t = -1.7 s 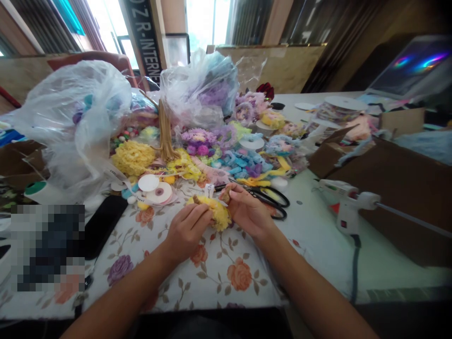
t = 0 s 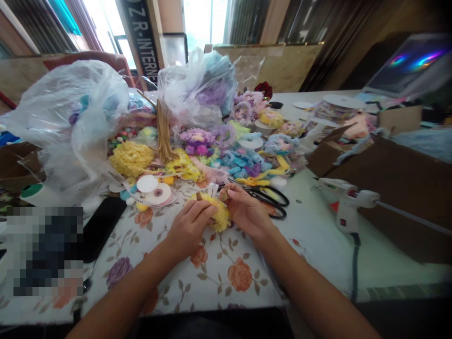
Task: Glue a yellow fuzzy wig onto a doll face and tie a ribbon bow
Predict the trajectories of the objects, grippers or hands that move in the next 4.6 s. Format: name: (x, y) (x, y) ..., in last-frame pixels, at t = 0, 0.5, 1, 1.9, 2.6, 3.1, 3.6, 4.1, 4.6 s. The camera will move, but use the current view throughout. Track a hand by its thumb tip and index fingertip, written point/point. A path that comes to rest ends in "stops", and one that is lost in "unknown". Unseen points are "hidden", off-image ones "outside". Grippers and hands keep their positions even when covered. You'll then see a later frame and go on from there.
doll head with yellow fuzzy wig: (215, 212) (214, 213) (215, 211) (215, 210) (215, 210) (215, 211) (215, 210) (205, 207) (201, 211)
left hand: (208, 216)/(218, 208) (207, 214)/(215, 213) (208, 215)/(216, 218) (210, 213)/(218, 211) (209, 212)/(217, 209) (210, 213)/(217, 209) (211, 213)/(219, 210) (213, 212)/(194, 178) (210, 218)/(190, 181)
right hand: (229, 193)/(229, 187) (228, 193)/(229, 187) (229, 192)/(231, 187) (221, 196)/(227, 190) (219, 196)/(224, 192) (217, 199)/(221, 195) (215, 198)/(219, 193) (213, 200)/(217, 194) (212, 203)/(214, 204)

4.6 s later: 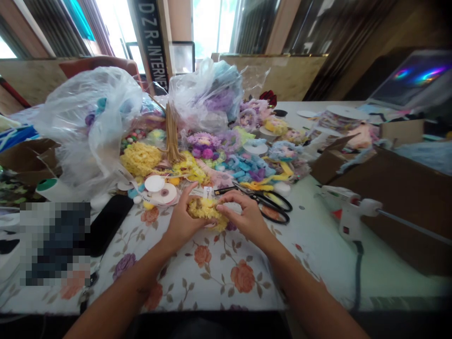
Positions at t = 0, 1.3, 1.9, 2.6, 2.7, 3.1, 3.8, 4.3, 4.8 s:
left hand: (216, 219)/(197, 182) (213, 217)/(197, 185) (211, 214)/(197, 185) (207, 211)/(200, 194) (205, 210)/(199, 194) (206, 212)/(196, 200) (205, 212)/(194, 200) (206, 211)/(195, 197) (202, 203)/(194, 192)
right hand: (219, 204)/(220, 205) (214, 204)/(214, 204) (213, 204)/(212, 200) (215, 202)/(214, 199) (217, 199)/(214, 194) (214, 199)/(214, 197) (212, 198)/(213, 200) (211, 197)/(212, 199) (206, 210)/(211, 193)

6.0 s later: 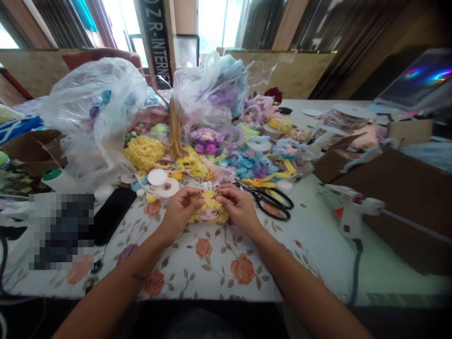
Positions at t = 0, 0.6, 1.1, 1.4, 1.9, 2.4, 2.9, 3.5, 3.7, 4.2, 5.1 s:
doll head with yellow fuzzy wig: (209, 208) (210, 207) (206, 205) (206, 205) (206, 204) (210, 207) (209, 206) (210, 207) (210, 206) (215, 192) (206, 203)
left hand: (205, 200)/(201, 194) (204, 199)/(201, 192) (198, 193)/(198, 192) (196, 190)/(196, 191) (203, 199)/(197, 191) (207, 205)/(202, 193) (205, 200)/(199, 189) (208, 205)/(201, 188) (206, 202)/(198, 186) (184, 184)/(179, 187) (199, 195)/(193, 193)
right hand: (217, 197)/(217, 200) (219, 195)/(217, 195) (206, 214)/(212, 186) (207, 213)/(211, 187) (208, 210)/(214, 185) (220, 193)/(219, 196) (224, 189)/(218, 188) (219, 189)/(217, 193) (223, 186)/(219, 184) (213, 200)/(218, 185) (218, 194)/(215, 195)

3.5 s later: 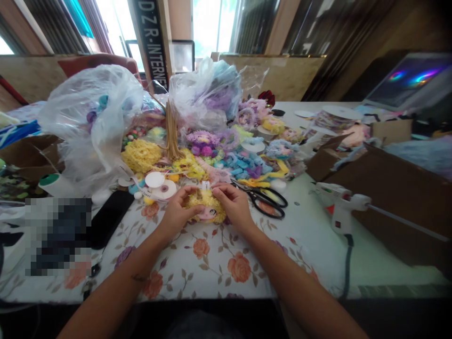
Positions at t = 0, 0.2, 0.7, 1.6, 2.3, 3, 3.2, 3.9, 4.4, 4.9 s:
doll head with yellow fuzzy wig: (206, 207) (206, 206) (211, 192) (202, 203) stops
left hand: (204, 206)/(197, 189) (202, 203)/(195, 187) (181, 185)/(176, 188) (195, 196)/(190, 194) (199, 192)/(199, 187) (200, 192)/(197, 188) (200, 192)/(197, 188) (196, 191)/(195, 188) (196, 191)/(194, 183) (199, 195)/(194, 189)
right hand: (214, 189)/(213, 194) (219, 186)/(214, 185) (209, 200)/(213, 185) (213, 194)/(212, 195) (208, 191)/(209, 187) (210, 191)/(214, 194) (210, 191)/(215, 194) (212, 190)/(210, 191) (213, 191)/(212, 189) (211, 195)/(209, 194)

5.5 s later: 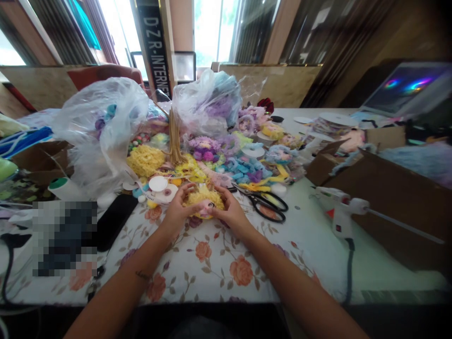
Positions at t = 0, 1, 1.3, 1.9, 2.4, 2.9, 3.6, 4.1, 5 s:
doll head with yellow fuzzy wig: (203, 202) (205, 194) (207, 194) (201, 181) stops
left hand: (203, 202)/(195, 185) (195, 195)/(187, 190) (193, 191)/(189, 190) (187, 180)/(185, 177) (188, 181)/(188, 174) (195, 192)/(192, 191) (215, 205)/(218, 204) (213, 201)/(217, 200) (199, 196)/(217, 198)
right hand: (208, 209)/(213, 186) (210, 205)/(213, 184) (211, 201)/(213, 186) (205, 187)/(208, 175) (205, 188)/(214, 170) (254, 185)/(253, 190) unknown

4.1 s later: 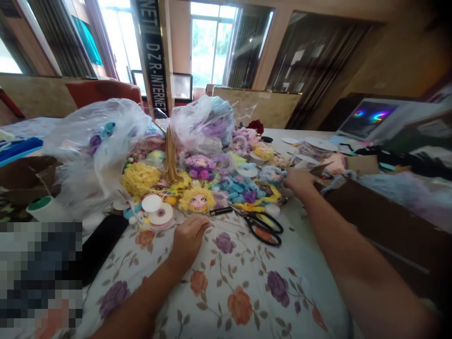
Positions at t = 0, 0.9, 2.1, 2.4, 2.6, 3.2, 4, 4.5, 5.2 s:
small clear box of colorful sequins: hidden (200, 238) (214, 243) (213, 242) (211, 244) (212, 247) (210, 241) (182, 218) (201, 232)
left hand: (209, 224)/(212, 223) (194, 218)/(212, 221) (203, 224)/(222, 235) (203, 223)/(218, 229) (204, 223)/(218, 230) (205, 222)/(219, 229) (202, 221)/(216, 231) (170, 207)/(184, 207) (193, 215)/(210, 221)

